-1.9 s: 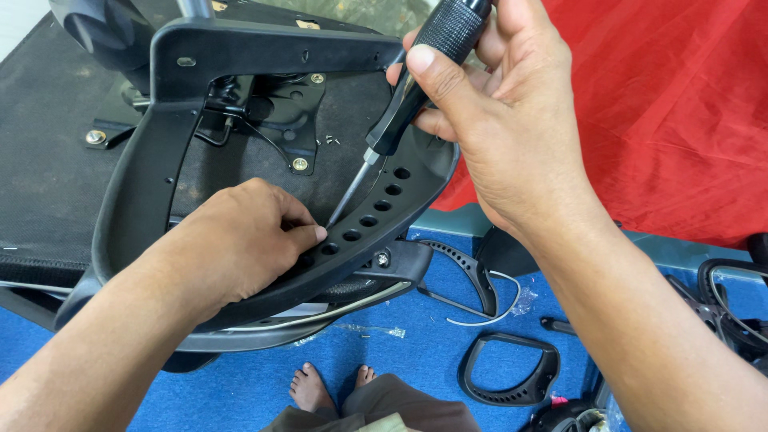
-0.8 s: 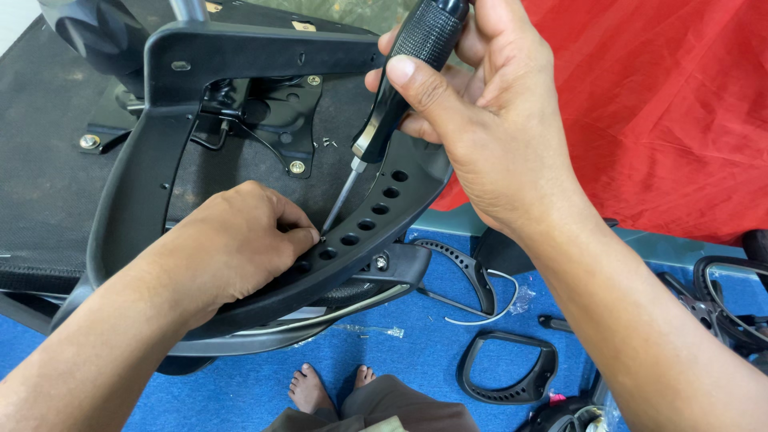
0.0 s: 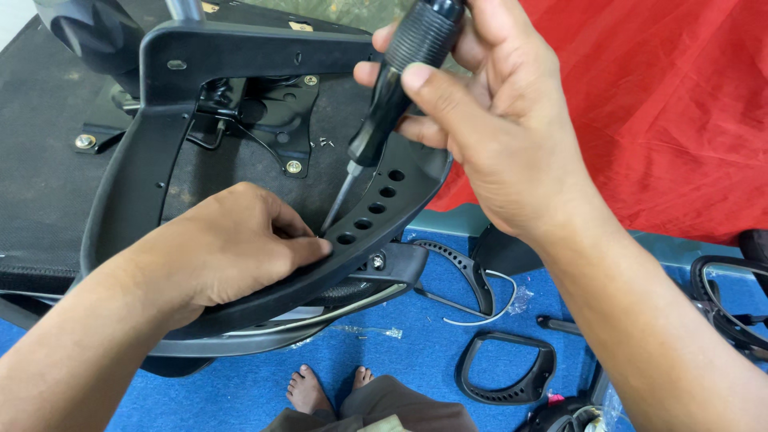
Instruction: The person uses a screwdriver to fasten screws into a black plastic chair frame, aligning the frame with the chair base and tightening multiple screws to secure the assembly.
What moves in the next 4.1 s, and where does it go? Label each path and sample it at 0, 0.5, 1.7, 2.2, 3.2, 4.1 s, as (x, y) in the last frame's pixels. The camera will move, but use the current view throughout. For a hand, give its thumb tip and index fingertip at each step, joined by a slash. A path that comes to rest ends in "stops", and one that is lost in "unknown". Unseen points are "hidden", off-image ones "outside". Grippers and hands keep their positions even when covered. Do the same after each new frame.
black-handled screwdriver: (384, 110) (376, 115) (368, 113) (360, 109) (364, 126) (352, 121)
black plastic armrest frame: (354, 230) (354, 231) (353, 233) (351, 238) (354, 247) (358, 253)
small silver screw: (320, 235) (319, 240) (321, 240) (319, 245) (330, 245) (329, 253)
left hand: (321, 253)/(307, 259) (343, 293)/(300, 284) (345, 293)/(301, 279) (340, 298)/(295, 279) (341, 303)/(297, 273) (346, 310)/(306, 268)
right hand: (416, 74)/outside (382, 67)/outside (392, 53)/outside (373, 63)/outside (351, 95)/outside (363, 80)/outside

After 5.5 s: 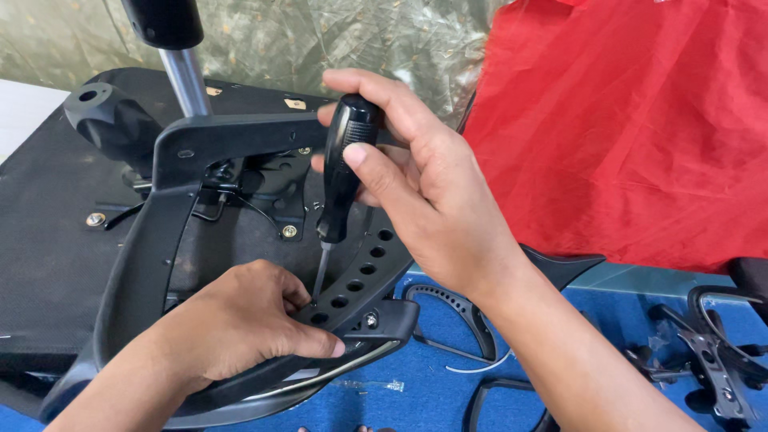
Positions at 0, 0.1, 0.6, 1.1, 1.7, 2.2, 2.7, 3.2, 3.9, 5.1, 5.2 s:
black-handled screwdriver: (340, 192) (340, 195) (338, 194) (332, 200) (338, 200) (341, 198) (331, 196) (324, 197) (328, 196) (346, 198) (346, 198)
right hand: (354, 158)/(337, 90) (339, 159)/(325, 83) (334, 161)/(324, 80) (333, 171)/(330, 89) (336, 183)/(340, 88) (342, 188)/(351, 89) (333, 184)/(333, 78) (328, 192)/(328, 83) (326, 198)/(316, 76) (345, 195)/(361, 80) (342, 196)/(360, 79)

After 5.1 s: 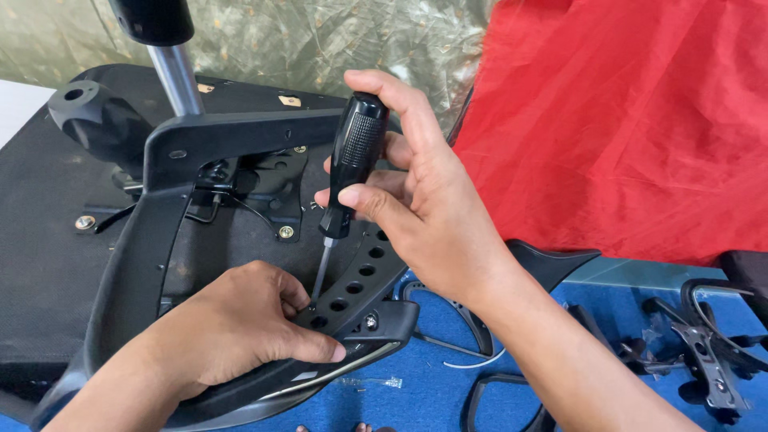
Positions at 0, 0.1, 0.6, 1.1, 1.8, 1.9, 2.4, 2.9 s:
black-handled screwdriver: (343, 197) (343, 197) (348, 196) (382, 209) (413, 208) (419, 210) (418, 186) (403, 185)
black plastic armrest frame: (347, 296) (347, 297) (346, 296) (346, 294) (344, 288) (342, 288) (356, 276) (335, 298)
left hand: (333, 357)/(297, 346) (333, 357)/(295, 345) (331, 356)/(292, 345) (338, 352)/(304, 335) (332, 345)/(298, 323) (332, 342)/(305, 308) (357, 329)/(326, 275) (320, 363)/(303, 303)
right hand: (342, 194)/(358, 77) (340, 196)/(357, 76) (343, 191)/(363, 78) (395, 187)/(431, 106) (445, 203)/(467, 207) (443, 201)/(466, 209) (439, 196)/(436, 197) (433, 193)/(417, 198)

